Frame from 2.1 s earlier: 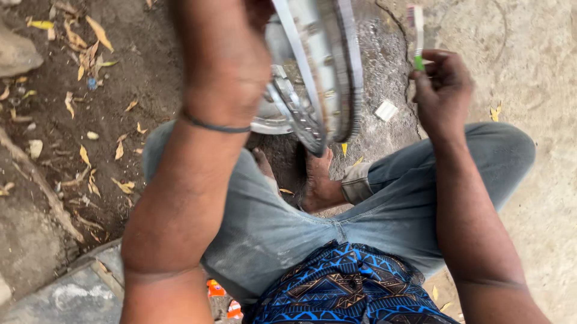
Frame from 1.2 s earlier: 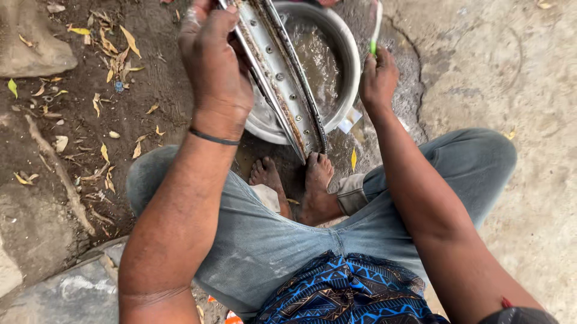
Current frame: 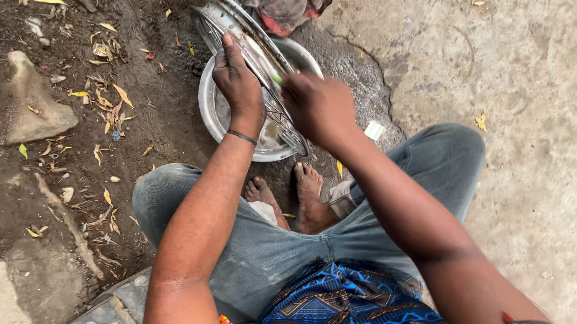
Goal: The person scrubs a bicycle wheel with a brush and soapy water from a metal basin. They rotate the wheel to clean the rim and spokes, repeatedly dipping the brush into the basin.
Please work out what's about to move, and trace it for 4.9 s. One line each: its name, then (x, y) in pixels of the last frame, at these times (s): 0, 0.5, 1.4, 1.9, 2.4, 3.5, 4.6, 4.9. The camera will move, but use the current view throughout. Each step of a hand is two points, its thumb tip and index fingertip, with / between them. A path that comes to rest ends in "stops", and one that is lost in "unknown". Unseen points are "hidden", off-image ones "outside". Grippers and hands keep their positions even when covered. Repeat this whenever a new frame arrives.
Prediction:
chrome spoked wheel: (257, 76) (261, 80) (265, 74) (279, 79) (284, 81) (278, 85) (272, 76) (277, 67)
green and white toothbrush: (275, 77) (262, 53) (305, 85) (337, 135) (317, 138) (255, 31) (308, 84) (321, 98)
left hand: (229, 39)/(248, 41) (236, 38)/(251, 55) (252, 36)/(256, 55) (258, 36)/(258, 57) (261, 37)/(264, 59) (242, 36)/(262, 42) (247, 32)/(261, 42) (251, 31)/(265, 45)
right hand: (287, 98)/(291, 96) (292, 81)/(294, 79) (315, 104)/(317, 102) (328, 134)/(330, 132) (318, 146)/(322, 141) (273, 53)/(279, 48) (281, 46)/(284, 44) (319, 105)/(324, 103)

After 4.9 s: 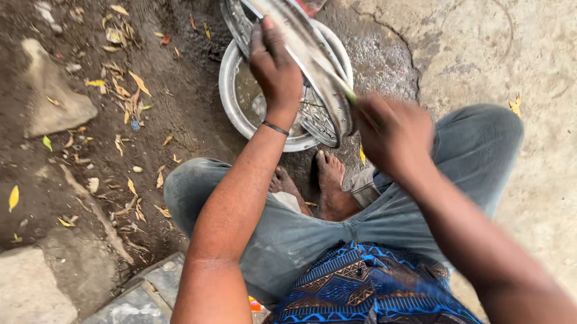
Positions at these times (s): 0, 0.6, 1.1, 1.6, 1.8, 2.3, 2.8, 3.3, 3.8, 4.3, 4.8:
chrome spoked wheel: (298, 63) (303, 77) (306, 74) (313, 72) (310, 64) (299, 69) (306, 76) (298, 77) (298, 74) (300, 75) (300, 79)
green and white toothbrush: (347, 92) (367, 127) (353, 106) (357, 151) (323, 98) (342, 126) (349, 148) (341, 134) (325, 78) (322, 68) (355, 130)
left hand: (268, 30)/(283, 42) (273, 30)/(282, 53) (270, 29)/(279, 46) (278, 28)/(283, 32) (282, 33)/(287, 42) (320, 81)/(302, 75) (275, 39)/(282, 33) (270, 48)/(278, 39) (254, 36)/(274, 24) (261, 37)/(286, 36) (266, 39)/(288, 51)
right hand: (347, 100)/(352, 97) (357, 121)/(361, 125) (349, 112)/(353, 112) (352, 143)/(354, 136) (338, 125)/(343, 120) (345, 139)/(349, 129) (345, 142)/(347, 136) (340, 137)/(347, 140) (345, 110)/(345, 110) (341, 106)/(345, 107) (348, 130)/(349, 128)

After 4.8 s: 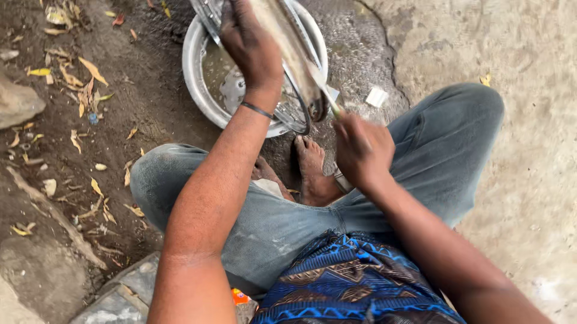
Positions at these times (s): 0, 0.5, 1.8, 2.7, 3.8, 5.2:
chrome spoked wheel: (275, 50) (281, 51) (273, 42) (257, 62) (264, 33) hidden
green and white toothbrush: (334, 108) (325, 121) (321, 103) hidden (296, 41) (340, 89)
left hand: outside/(261, 16) (240, 6)/outside (238, 13)/(253, 2) (218, 22)/(246, 29) outside unknown
right hand: (328, 109)/(329, 106) (320, 112)/(326, 112) (316, 107)/(312, 96) (238, 1)/outside (311, 73)/(316, 66) (343, 98)/(347, 91)

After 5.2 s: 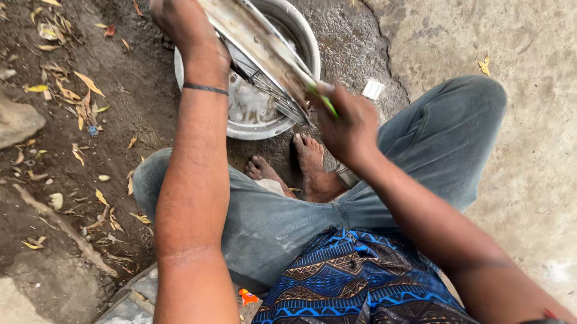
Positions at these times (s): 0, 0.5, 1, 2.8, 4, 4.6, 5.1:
chrome spoked wheel: hidden (270, 51) (260, 48) (250, 41) (266, 39) (272, 43) (281, 52)
green and white toothbrush: (314, 91) (339, 114) (320, 98) (308, 118) hidden (368, 93) (381, 88)
right hand: (317, 99)/(320, 92) (329, 105)/(330, 101) (313, 98)/(314, 93) (303, 107)/(304, 98) (409, 23)/(408, 21) (373, 94)/(375, 88) (374, 98)/(389, 96)

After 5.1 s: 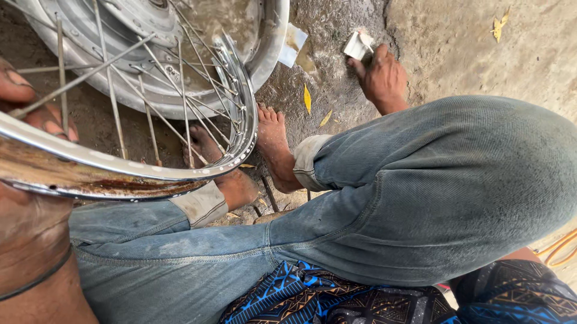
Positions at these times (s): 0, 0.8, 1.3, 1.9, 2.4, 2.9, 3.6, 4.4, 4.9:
chrome spoked wheel: (117, 90) (32, 182) outside outside outside outside outside (28, 160) (76, 131)
green and white toothbrush: (371, 50) outside (41, 284) outside outside outside outside (143, 255) (160, 242)
left hand: (24, 105)/(71, 94) outside outside outside outside outside outside outside outside
right hand: (355, 65)/(379, 63) outside (99, 301)/(122, 292) outside outside (51, 307)/(10, 305) (12, 265)/outside (178, 274)/(172, 278) (180, 261)/(197, 263)

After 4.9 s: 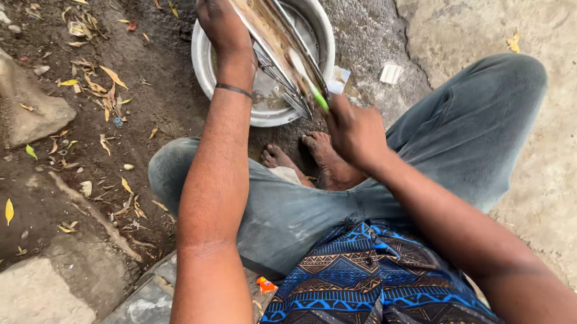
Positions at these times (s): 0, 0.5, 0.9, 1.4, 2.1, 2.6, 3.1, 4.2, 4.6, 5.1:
chrome spoked wheel: (275, 50) (273, 49) (272, 44) (270, 43) (250, 37) (249, 25) (263, 44) (252, 31) (241, 34) (252, 28)
green and white toothbrush: (316, 94) (306, 75) (303, 100) (308, 104) (260, 32) (291, 49) outside outside outside hidden
left hand: outside outside outside outside outside outside outside outside/(240, 18) outside/(241, 2) outside
right hand: (324, 116)/(335, 113) (323, 110)/(336, 111) (319, 119)/(327, 119) (321, 123)/(333, 124) (281, 52)/(289, 42) (302, 68)/(317, 67) outside (285, 10)/(291, 16) (260, 1)/outside (285, 36)/(283, 25)

